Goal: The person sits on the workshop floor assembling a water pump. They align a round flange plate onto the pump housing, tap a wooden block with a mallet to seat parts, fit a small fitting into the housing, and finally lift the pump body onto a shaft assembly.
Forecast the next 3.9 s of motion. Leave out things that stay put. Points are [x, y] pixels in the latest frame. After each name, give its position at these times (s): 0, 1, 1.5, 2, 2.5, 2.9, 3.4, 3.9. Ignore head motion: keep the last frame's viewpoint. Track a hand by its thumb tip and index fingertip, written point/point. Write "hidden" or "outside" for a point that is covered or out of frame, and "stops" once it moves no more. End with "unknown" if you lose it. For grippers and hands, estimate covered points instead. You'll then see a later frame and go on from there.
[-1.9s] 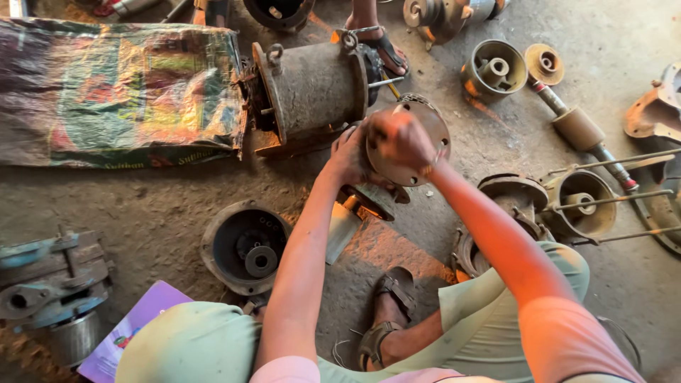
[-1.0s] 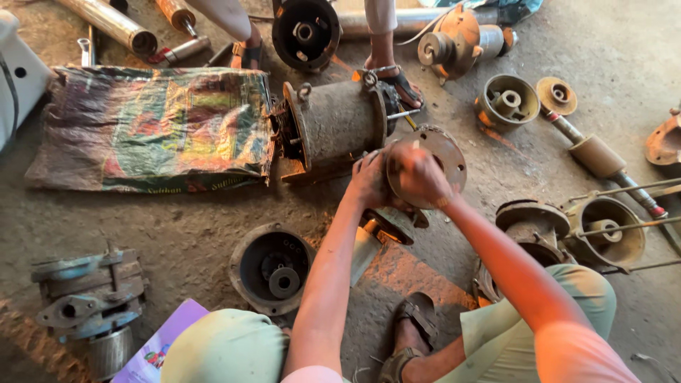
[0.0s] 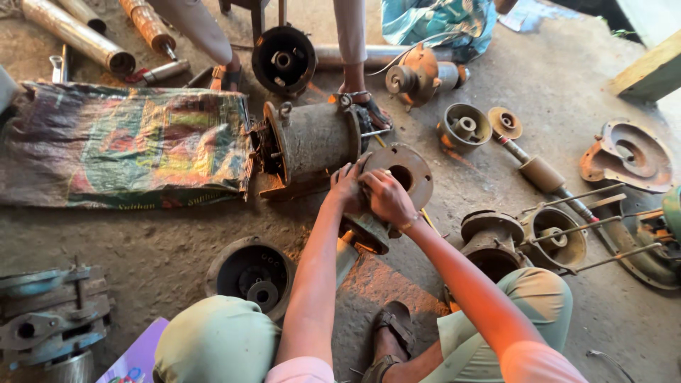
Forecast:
rusty pump body with round flange and rotor shaft: [392, 187] [406, 192] [402, 201] [407, 202] [412, 197] [410, 203] [411, 193] [408, 194]
small dark piece of sandpaper: [365, 185] [447, 155] [397, 163] [387, 189] [408, 219] [441, 229] [406, 202] [412, 213]
left hand: [382, 202]/[380, 147] [400, 224]/[385, 152] [398, 230]/[384, 158] [400, 233]/[390, 160] [399, 225]/[390, 157] [402, 231]/[393, 161] [400, 213]/[396, 151] [400, 220]/[392, 153]
right hand: [379, 189]/[371, 179] [441, 155]/[448, 150] [399, 163]/[395, 158] [391, 192]/[380, 184] [418, 223]/[403, 215] [437, 230]/[436, 225] [404, 200]/[405, 196] [414, 210]/[412, 205]

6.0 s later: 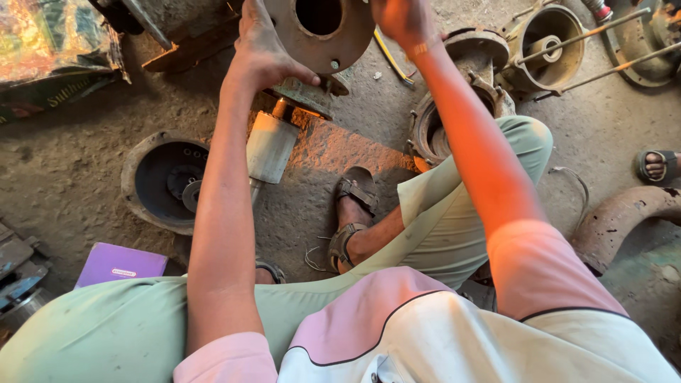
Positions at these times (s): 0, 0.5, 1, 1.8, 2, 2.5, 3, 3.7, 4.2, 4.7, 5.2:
rusty pump body with round flange and rotor shaft: [316, 43] [312, 44] [311, 38] [310, 20] [317, 6] [311, 15] [316, 8] [323, 5] [313, 15] stops
small dark piece of sandpaper: hidden [363, 40] outside outside outside outside outside outside outside outside outside
left hand: [314, 79]/outside [309, 81]/outside [310, 80]/outside [314, 64]/outside [314, 61]/outside [317, 58]/outside [316, 56]/outside [314, 62]/outside [284, 3]/outside [341, 217]/[334, 193] [298, 231]/[282, 220]

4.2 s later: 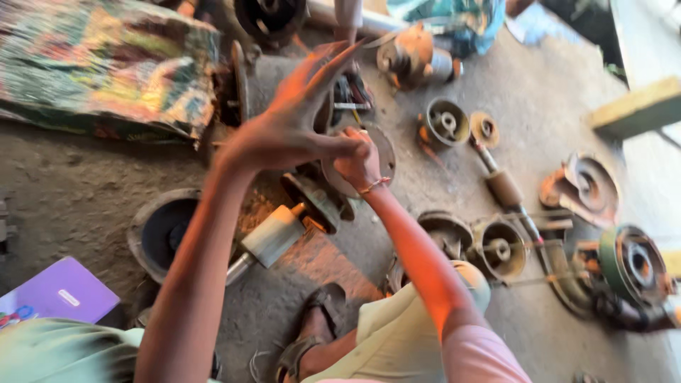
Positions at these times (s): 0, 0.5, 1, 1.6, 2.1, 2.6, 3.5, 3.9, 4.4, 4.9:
small dark piece of sandpaper: [333, 138] [339, 130] [371, 118] [355, 111] [343, 119] [350, 122] hidden hidden hidden hidden
left hand: [342, 162]/[330, 61] [299, 331]/[300, 307] [248, 335]/[238, 318] [190, 293]/[177, 289] [185, 312]/[172, 310] [300, 253]/[293, 246] [314, 249]/[315, 233] [302, 197]/[308, 175] [285, 219]/[292, 196] [286, 291]/[269, 262]
right hand: [332, 149]/[338, 145] [344, 136]/[340, 127] [377, 130]/[371, 123] [358, 121]/[358, 117] [356, 130]/[352, 126] [353, 129]/[350, 125] [339, 121]/[342, 118] [313, 127]/[326, 119] [318, 138]/[333, 130] [339, 139]/[352, 124]

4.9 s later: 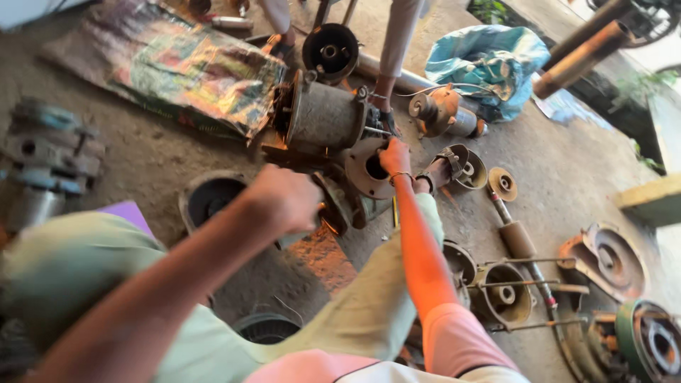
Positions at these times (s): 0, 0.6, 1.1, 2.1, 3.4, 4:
left hand: [308, 229]/[299, 208] [261, 294]/[250, 268] [265, 320]/[262, 281] [305, 218]/[300, 212] [296, 221]/[292, 208] [293, 223]/[290, 205]

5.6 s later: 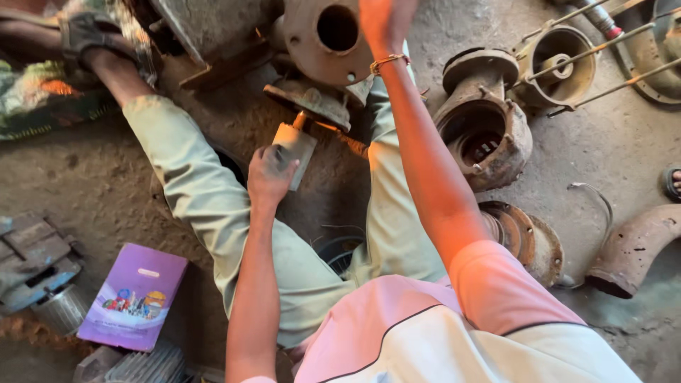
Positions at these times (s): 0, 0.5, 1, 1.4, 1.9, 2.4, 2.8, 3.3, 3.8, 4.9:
rusty pump body with round flange and rotor shaft: [328, 51] [337, 45] [343, 52] [343, 52] [342, 52] [339, 47] [338, 42] [333, 46] stops

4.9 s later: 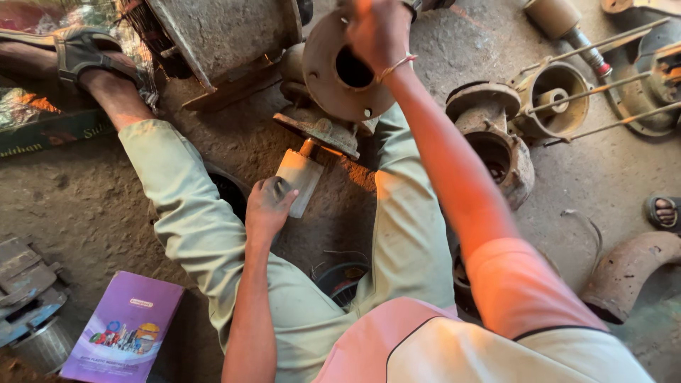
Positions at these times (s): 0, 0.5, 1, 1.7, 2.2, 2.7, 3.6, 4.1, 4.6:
rusty pump body with round flange and rotor shaft: [343, 83] [346, 81] [341, 81] [342, 84] [351, 101] [358, 127] [341, 135] [345, 88] [343, 72]
small dark piece of sandpaper: hidden hidden hidden hidden hidden hidden hidden [324, 166] [311, 161]
left hand: [296, 190]/[277, 177] [294, 189]/[276, 177] [291, 182]/[277, 177] [292, 182]/[276, 176] [284, 177]/[264, 166] [282, 177]/[264, 163] [278, 178]/[263, 169] [293, 168]/[277, 167] [296, 162]/[279, 158]
right hand: [335, 36]/[325, 6] [324, 68]/[309, 44] [332, 57]/[320, 26] [331, 47]/[319, 10] [331, 232]/[315, 218] [340, 202]/[324, 196] [345, 195]/[326, 190] [325, 171]/[316, 167] [316, 163]/[310, 158]

